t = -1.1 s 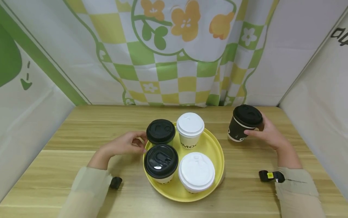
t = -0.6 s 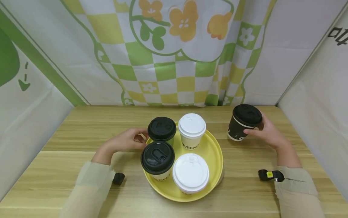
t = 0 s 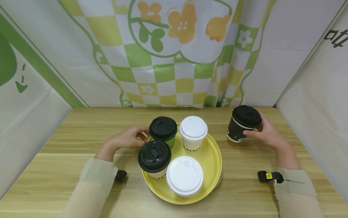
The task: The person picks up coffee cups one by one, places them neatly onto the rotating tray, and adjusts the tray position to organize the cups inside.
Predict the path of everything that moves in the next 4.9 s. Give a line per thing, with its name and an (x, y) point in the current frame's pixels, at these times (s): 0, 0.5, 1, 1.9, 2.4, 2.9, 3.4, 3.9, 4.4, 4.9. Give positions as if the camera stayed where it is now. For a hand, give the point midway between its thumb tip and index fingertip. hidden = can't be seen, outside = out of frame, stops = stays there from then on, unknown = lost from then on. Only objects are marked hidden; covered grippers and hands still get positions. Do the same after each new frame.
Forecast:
black coffee cup with black lid: (243, 124) (243, 124) (243, 124) (245, 123) (245, 123) (246, 125) (244, 133) (234, 144) (220, 154) (210, 163)
left hand: (146, 139) (145, 136) (136, 149) (138, 150) (139, 148) (141, 146) stops
right hand: (238, 121) (238, 121) (237, 121) (240, 120) (240, 121) (241, 124) (239, 133) (230, 143) (216, 154) (206, 161)

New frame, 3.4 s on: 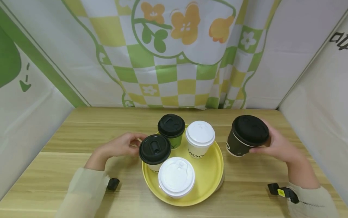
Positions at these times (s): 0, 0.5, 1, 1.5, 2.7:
black coffee cup with black lid: (246, 136) (236, 146) (222, 157) (212, 165) (208, 166)
right hand: (241, 135) (232, 145) (218, 156) (207, 163) (205, 162)

